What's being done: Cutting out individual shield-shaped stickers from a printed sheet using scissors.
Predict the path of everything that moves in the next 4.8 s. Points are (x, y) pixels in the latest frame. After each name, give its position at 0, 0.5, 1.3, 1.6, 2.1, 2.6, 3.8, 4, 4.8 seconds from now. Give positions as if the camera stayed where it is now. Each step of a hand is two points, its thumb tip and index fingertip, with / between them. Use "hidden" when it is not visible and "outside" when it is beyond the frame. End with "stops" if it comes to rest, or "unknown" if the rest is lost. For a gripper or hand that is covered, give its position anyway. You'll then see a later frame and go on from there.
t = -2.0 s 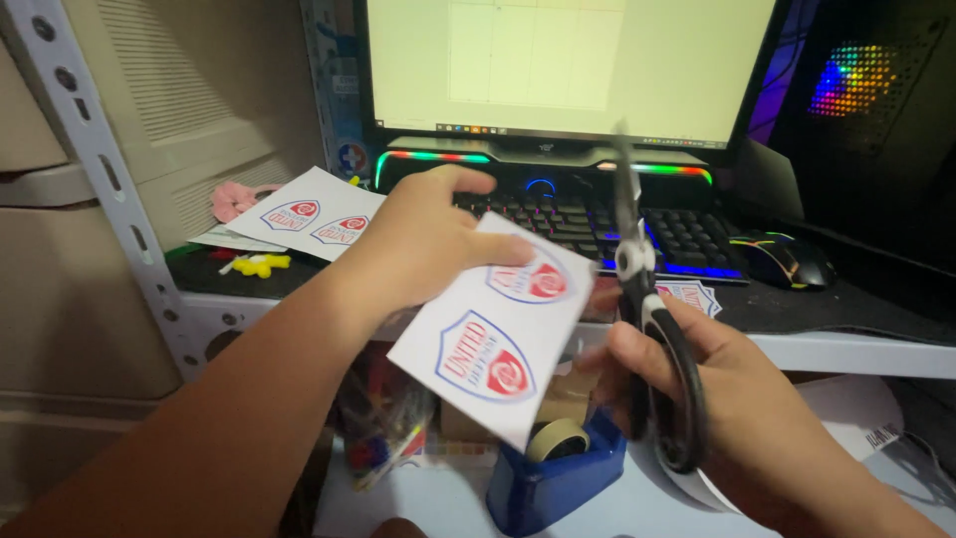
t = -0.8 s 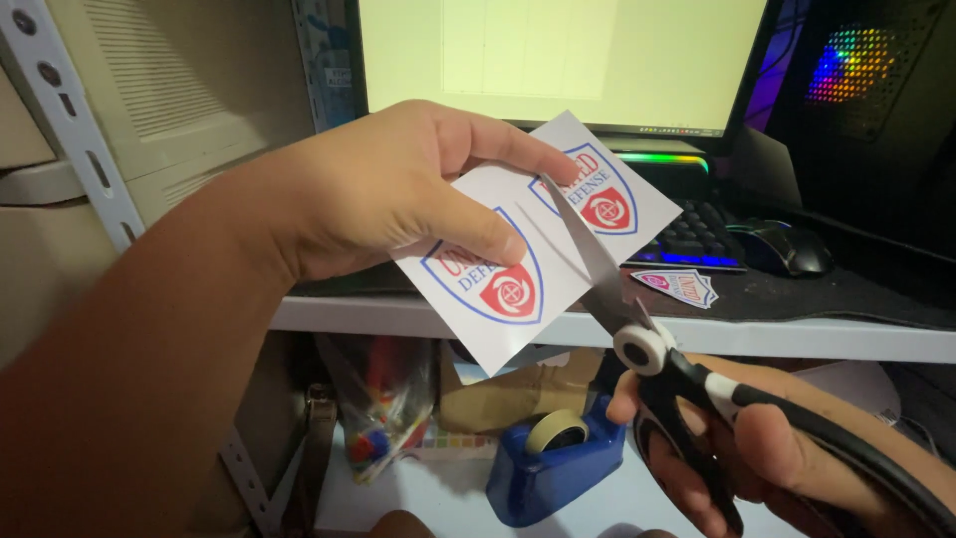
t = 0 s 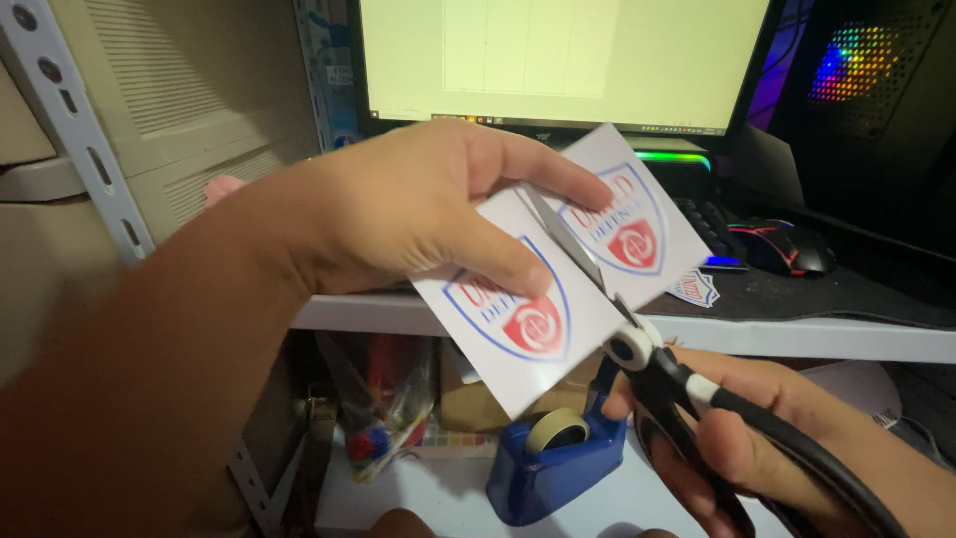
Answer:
black and white scissors: (639, 354) (636, 368) (609, 285) (608, 277) (671, 306) (655, 314) (661, 369) (662, 368) (644, 352)
small two-shield sticker sheet: (559, 269) (511, 246) (488, 292) (510, 271) (520, 277) stops
large shield sticker sheet: (304, 206) (304, 206) (304, 206) (304, 206) (355, 215) (363, 145) (549, 201) (584, 233) (563, 285)
left hand: (539, 292)/(606, 209) (501, 267)/(554, 183) (516, 281)/(457, 273) (516, 237)/(497, 226) (362, 236)/(290, 224) (332, 212)/(347, 168) (449, 206)/(497, 120) (481, 245)/(539, 155) (505, 275)/(571, 185)
right hand: (710, 423)/(606, 428) (655, 448)/(616, 447) (593, 317)/(566, 306) (595, 288)/(561, 296) (656, 320)/(604, 324) (678, 362)/(602, 344) (751, 457)/(626, 429) (759, 446)/(607, 434) (688, 422)/(665, 474)

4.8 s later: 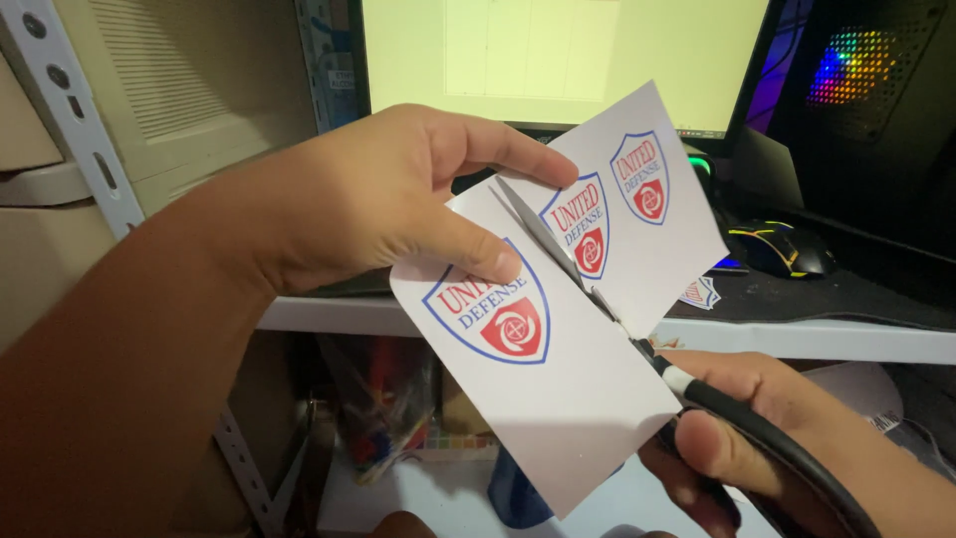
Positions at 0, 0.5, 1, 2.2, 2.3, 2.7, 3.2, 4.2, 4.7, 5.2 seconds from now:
black and white scissors: (642, 351) (632, 345) (672, 306) (709, 283) (727, 271) (749, 272) (734, 273) (661, 249) (554, 206) (402, 188)
large shield sticker sheet: (560, 284) (559, 285) (468, 127) (745, 87) (795, 88) (848, 103) (838, 115) (663, 202) (498, 191) (317, 169)
left hand: (504, 276)/(570, 187) (503, 282)/(572, 196) (430, 189)/(399, 105) (612, 121)/(587, 25) (652, 128)/(619, 27) (681, 144)/(640, 44) (671, 163)/(630, 58) (611, 243)/(567, 148) (509, 213)/(467, 141) (360, 155)/(386, 162)
right hand: (684, 419)/(663, 472) (660, 418)/(651, 454) (706, 368)/(631, 380) (753, 327)/(649, 318) (782, 308)/(660, 314) (797, 312)/(689, 334) (768, 317)/(684, 335) (661, 251)/(642, 366) (532, 205)/(571, 293) (370, 154)/(390, 221)

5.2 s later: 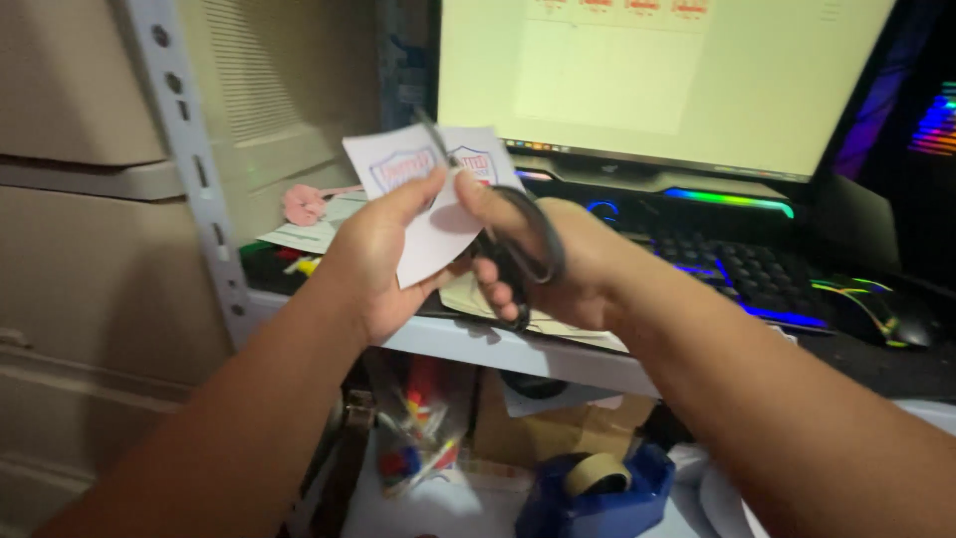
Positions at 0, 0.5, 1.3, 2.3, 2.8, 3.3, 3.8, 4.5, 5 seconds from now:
black and white scissors: (481, 212) (435, 231) (745, 265) (885, 248) outside (847, 358) (784, 316) (813, 313) (811, 302)
large shield sticker sheet: (418, 194) (359, 229) (538, 189) (642, 205) (710, 211) (684, 83) (706, 86) (697, 89) (707, 88)
single-shield sticker piece: hidden (445, 173) hidden hidden (457, 256) stops
left hand: (438, 174)/(460, 182) (381, 215)/(389, 224) (562, 195)/(560, 160) (642, 196)/(628, 197) (666, 229)/(727, 199) (696, 106)/(533, 124) (671, 131)/(540, 161) (723, 114)/(680, 97) (751, 130)/(722, 114)
right hand: (456, 177)/(463, 243) (399, 175)/(420, 242) (697, 280)/(653, 289) (767, 300)/(774, 288) (862, 242)/(897, 202) outside/(688, 378) (806, 402)/(649, 364) outside/(650, 351) (865, 411)/(665, 364)

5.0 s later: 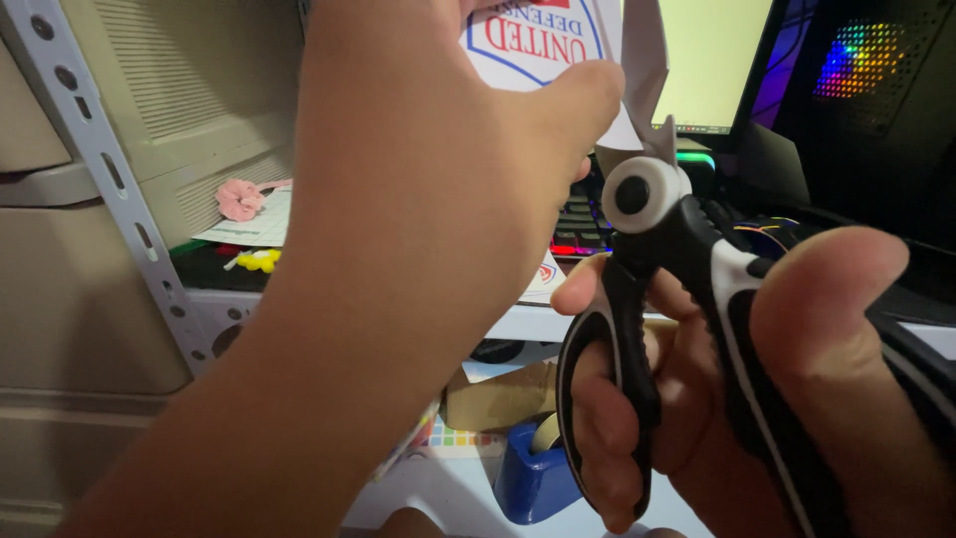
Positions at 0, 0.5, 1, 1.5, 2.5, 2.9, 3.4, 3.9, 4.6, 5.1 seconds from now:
black and white scissors: (650, 221) (602, 253) (598, 169) (612, 178) (584, 303) (585, 301) (588, 320) (584, 313) (582, 327) (582, 325)
large shield sticker sheet: (545, 42) (522, 92) (520, 62) (545, 87) (524, 209) (525, 211) (530, 221) stops
left hand: (588, 77)/(561, 65) (556, 141)/(523, 60) (555, 84)/(531, 23) (572, 136)/(553, 84) (557, 242)/(547, 210) (559, 241)/(547, 212) (565, 250)/(548, 220) (561, 248)/(549, 216) (558, 259)/(545, 208) (556, 258)/(543, 207)
right hand: (681, 300)/(554, 294) (670, 279)/(585, 379) (601, 185)/(588, 252) (613, 188)/(595, 262) (577, 314)/(574, 357) (575, 314)/(574, 382) (575, 321)/(573, 399) (573, 319)/(564, 372) (608, 322)/(565, 409) (611, 321)/(569, 413)

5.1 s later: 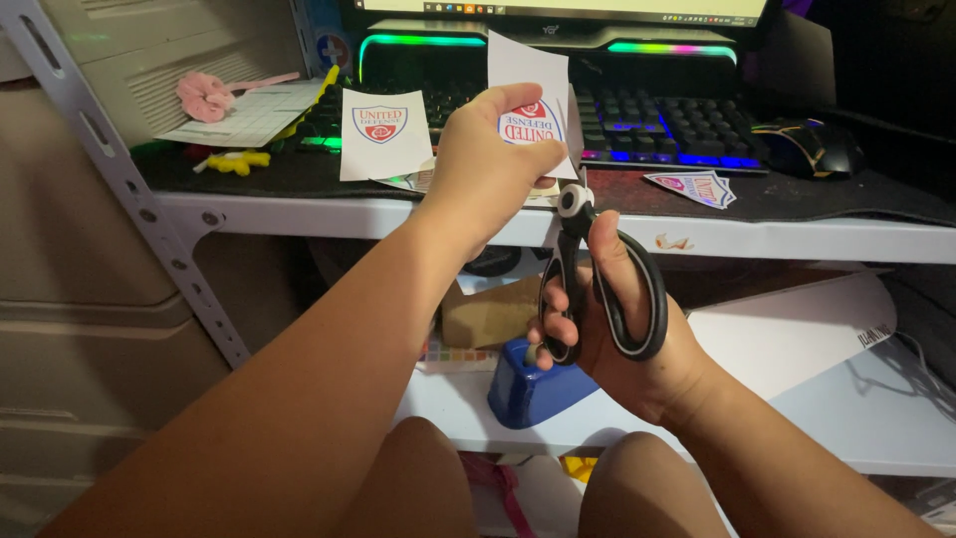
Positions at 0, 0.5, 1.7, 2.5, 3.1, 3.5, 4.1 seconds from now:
black and white scissors: (578, 218) (577, 220) (580, 221) (590, 229) (594, 219) (600, 223) (605, 219)
large shield sticker sheet: (530, 108) (530, 110) (537, 114) (548, 116) (555, 117) (560, 124) (566, 127)
right hand: (610, 212)/(561, 312) (608, 216)/(567, 317) (608, 218)/(572, 316) (617, 231)/(591, 330) (618, 216)/(591, 318) (629, 223)/(603, 325) (629, 214)/(600, 311)

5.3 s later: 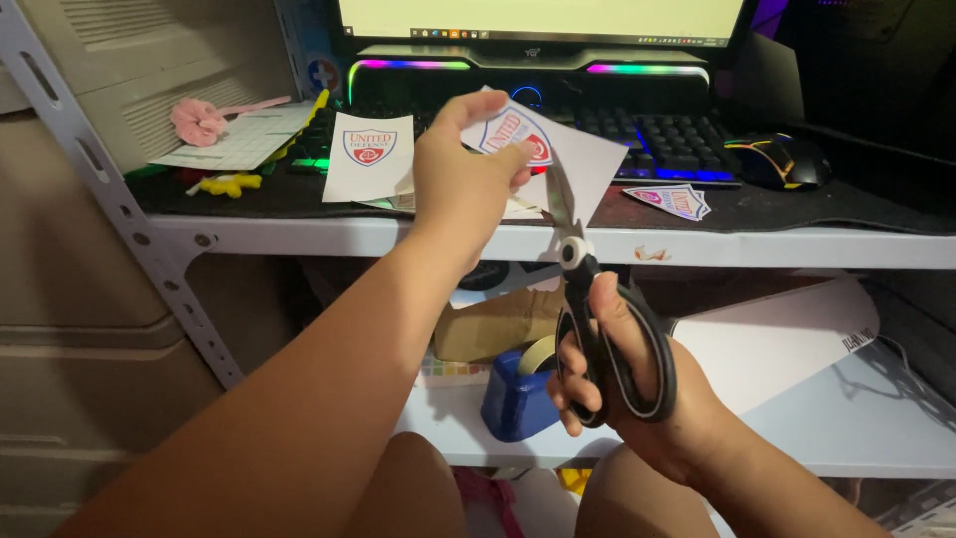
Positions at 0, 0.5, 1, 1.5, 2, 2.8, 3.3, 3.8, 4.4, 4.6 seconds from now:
black and white scissors: (580, 269) (580, 249) (579, 250) (579, 252) (583, 246) stops
left hand: (525, 148)/(509, 100) (537, 158)/(521, 119) (537, 159)/(521, 119) (530, 165)/(519, 120) (537, 172)/(534, 125) (536, 169)/(528, 119) (531, 178)/(532, 120) (535, 171)/(539, 123) (547, 170)/(535, 124) (537, 162)/(517, 114)
right hand: (610, 273)/(578, 373) (608, 251)/(573, 338) (606, 250)/(573, 337) (609, 252)/(575, 348) (613, 243)/(579, 332) (621, 245)/(594, 324) (620, 243)/(590, 343) (624, 242)/(592, 334) (616, 251)/(594, 347) (618, 255)/(596, 351)

